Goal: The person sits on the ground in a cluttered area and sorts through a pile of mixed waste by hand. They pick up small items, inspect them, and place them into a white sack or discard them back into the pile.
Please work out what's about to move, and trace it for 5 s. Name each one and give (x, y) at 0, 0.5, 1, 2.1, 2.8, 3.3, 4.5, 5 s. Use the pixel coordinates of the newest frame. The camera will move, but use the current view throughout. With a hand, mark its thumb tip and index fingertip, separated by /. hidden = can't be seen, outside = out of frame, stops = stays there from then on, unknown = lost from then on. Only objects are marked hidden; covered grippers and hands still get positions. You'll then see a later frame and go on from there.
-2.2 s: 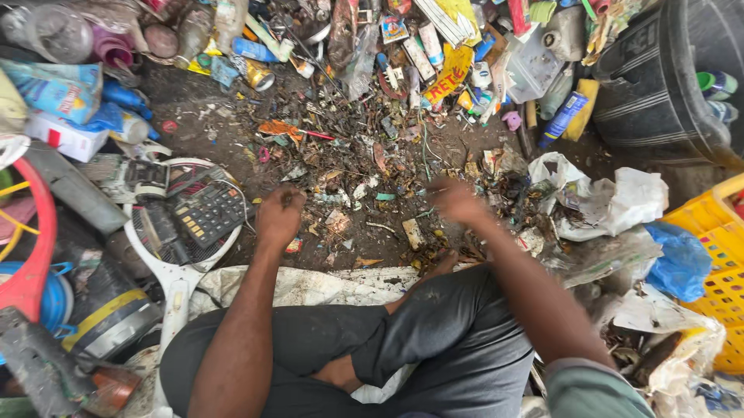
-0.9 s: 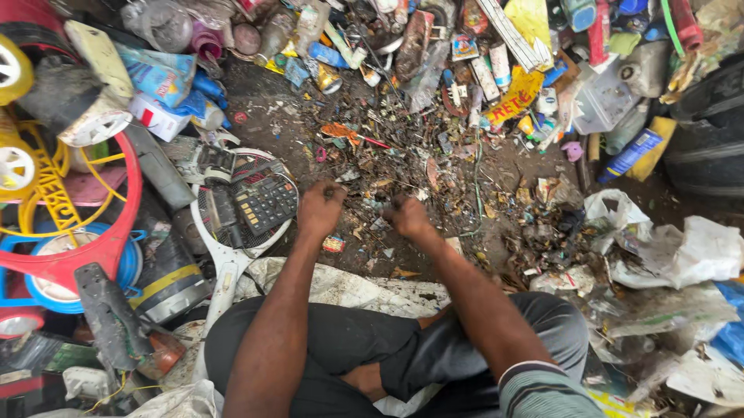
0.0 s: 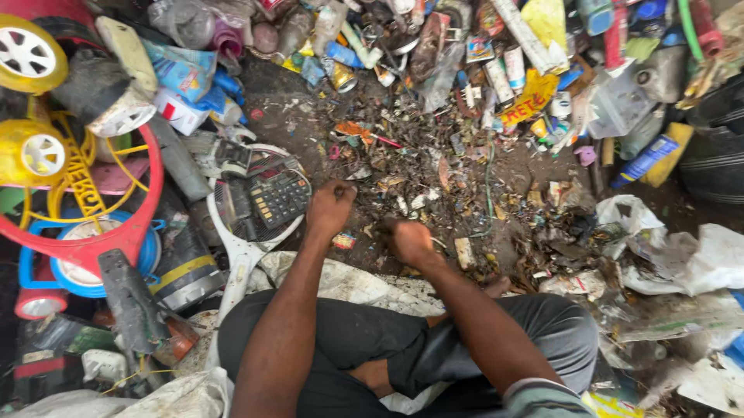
thin metal rod: hidden hidden hidden hidden hidden (399, 185) (399, 185) (376, 190)
left hand: (352, 186)/(345, 182) (354, 188)/(348, 183) (361, 188)/(354, 185) (359, 195)/(355, 188) (360, 193)/(359, 189) (353, 194)/(350, 185) (366, 207)/(361, 198) (377, 187)/(375, 185)
right hand: (384, 232)/(384, 228) (388, 223)/(386, 215) (412, 257)/(421, 254) (519, 220)/(512, 210) (424, 227)/(431, 195) (434, 187)/(437, 191) (402, 200)/(400, 190) (412, 199)/(408, 195)

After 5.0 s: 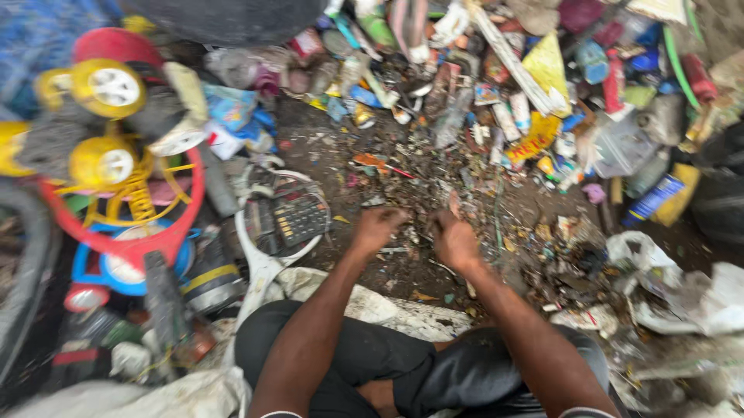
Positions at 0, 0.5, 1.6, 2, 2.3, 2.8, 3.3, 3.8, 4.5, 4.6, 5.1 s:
white printed foil wrapper: hidden hidden hidden (444, 213) (437, 212) (501, 207) (541, 256) stops
thin metal rod: (401, 216) (318, 214) hidden hidden hidden hidden hidden hidden hidden hidden hidden
left hand: (405, 214)/(403, 213) (313, 189)/(316, 185) (339, 198)/(328, 191) (367, 213)/(358, 203) (370, 207)/(363, 196) (373, 209)/(365, 201) (378, 212)/(368, 205) (372, 205)/(364, 201) (395, 235)/(394, 234) (390, 229)/(391, 225) (383, 231)/(383, 228)
right hand: (437, 228)/(434, 225) (350, 241)/(350, 234) (429, 223)/(438, 200) (431, 260)/(422, 232) (438, 228)/(447, 210) (517, 211)/(510, 205) (420, 240)/(425, 235) (420, 234)/(417, 232) (409, 242)/(406, 236) (432, 243)/(430, 239) (639, 316)/(602, 294)

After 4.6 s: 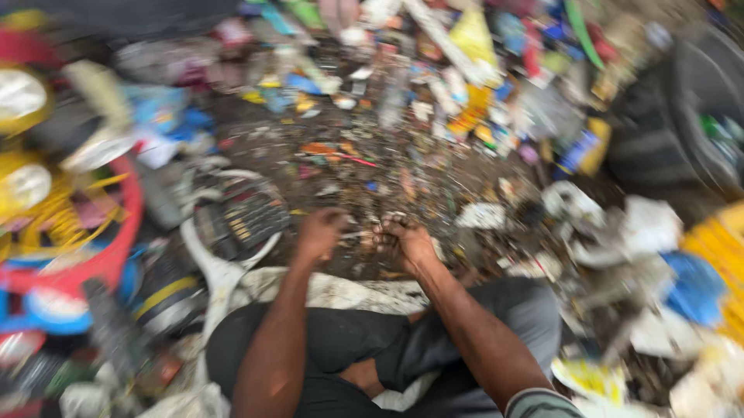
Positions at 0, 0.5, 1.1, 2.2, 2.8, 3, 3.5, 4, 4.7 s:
orange bristle duster: hidden hidden hidden (630, 317) (676, 343) (692, 358) (635, 311) stops
left hand: (345, 218)/(346, 215) (338, 222)/(338, 219) (334, 226)/(331, 221) (343, 221)/(340, 217) (369, 216)/(363, 208) (363, 208)/(358, 201) (342, 213)/(336, 208) (345, 211)/(340, 206) (355, 211)/(351, 208)
right hand: (388, 224)/(386, 221) (579, 250)/(546, 238) (460, 228)/(454, 214) (555, 331)/(552, 315) (662, 330)/(683, 322) (670, 314)/(695, 311) (410, 228)/(400, 211) (561, 177)/(558, 172) (421, 221)/(417, 224)

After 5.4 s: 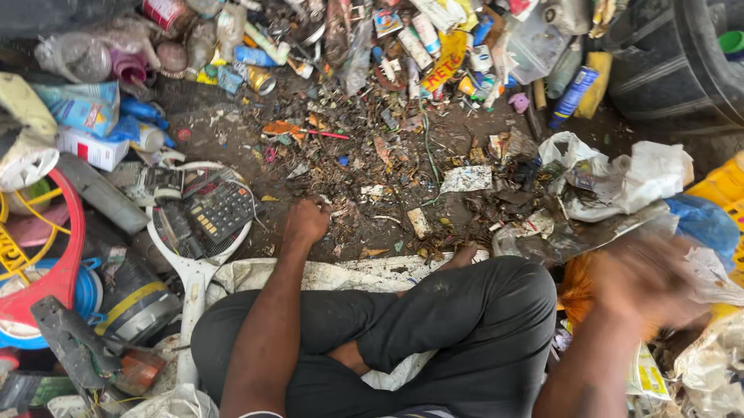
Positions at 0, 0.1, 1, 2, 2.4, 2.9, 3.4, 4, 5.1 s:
small white and red tube: hidden hidden hidden (367, 204) (364, 198) (365, 198) (368, 226) stops
left hand: (328, 208)/(322, 202) (328, 210)/(322, 204) (309, 191)/(304, 185) (365, 212)/(359, 213) (361, 208)/(360, 210) (362, 209)/(361, 206) (345, 196)/(340, 182) (347, 190)/(339, 182) (325, 199)/(318, 201)
right hand: (605, 226)/(601, 219) (484, 203)/(466, 193) (563, 182)/(560, 161) (374, 194)/(376, 204) (375, 198)/(374, 190) (388, 185)/(385, 181) (376, 165)/(374, 163) (375, 180)/(372, 180) (372, 155)/(373, 152)

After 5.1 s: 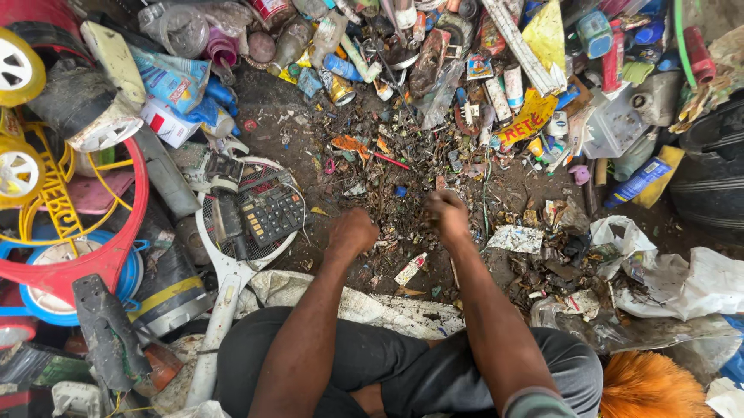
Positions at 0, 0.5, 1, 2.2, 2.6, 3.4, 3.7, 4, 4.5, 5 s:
small blue bottle cap: (401, 192) (557, 200) hidden hidden hidden hidden hidden hidden hidden hidden
left hand: (371, 229)/(362, 228) (390, 213)/(390, 211) (424, 237)/(424, 233) (373, 201)/(376, 204) (355, 187)/(354, 189) (367, 192)/(367, 193) (364, 193)/(364, 196) (364, 194)/(363, 196) (367, 196)/(366, 199) (370, 196)/(370, 198)
right hand: (428, 198)/(429, 195) (574, 225)/(568, 213) (448, 257)/(460, 228) (407, 228)/(400, 213) (466, 254)/(448, 247) (403, 275)/(392, 256) (462, 245)/(450, 242) (516, 256)/(508, 241) (512, 258)/(518, 248) (511, 268)/(510, 265)

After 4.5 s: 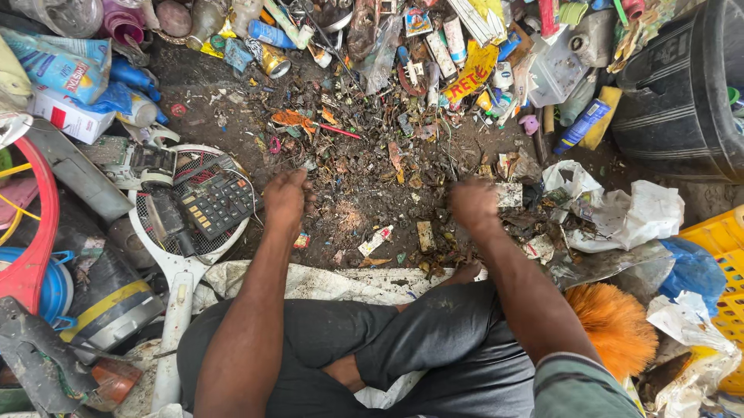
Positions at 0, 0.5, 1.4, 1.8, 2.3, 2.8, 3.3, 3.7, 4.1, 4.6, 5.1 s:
small white and red tube: (374, 242) (374, 242) (374, 242) (374, 242) (374, 242) (374, 242) (374, 242) (374, 242) (374, 242) (452, 186) (482, 212)
left hand: (303, 172)/(304, 175) (304, 171)/(307, 173) (307, 176)/(310, 179) (304, 176)/(307, 178) (305, 177)/(308, 178) (309, 172)/(312, 173) (305, 175)/(309, 180) (304, 171)/(308, 176) (309, 175)/(311, 176) (302, 172)/(305, 172) (275, 172)/(278, 172)
right hand: (459, 207)/(464, 197) (461, 218)/(459, 215) (430, 202)/(432, 186) (411, 215)/(402, 202) (437, 164)/(443, 162) (392, 212)/(391, 207) (361, 214)/(367, 207) (495, 193)/(494, 184) (576, 205)/(584, 185) (452, 227)/(441, 216) (358, 201)/(354, 178)

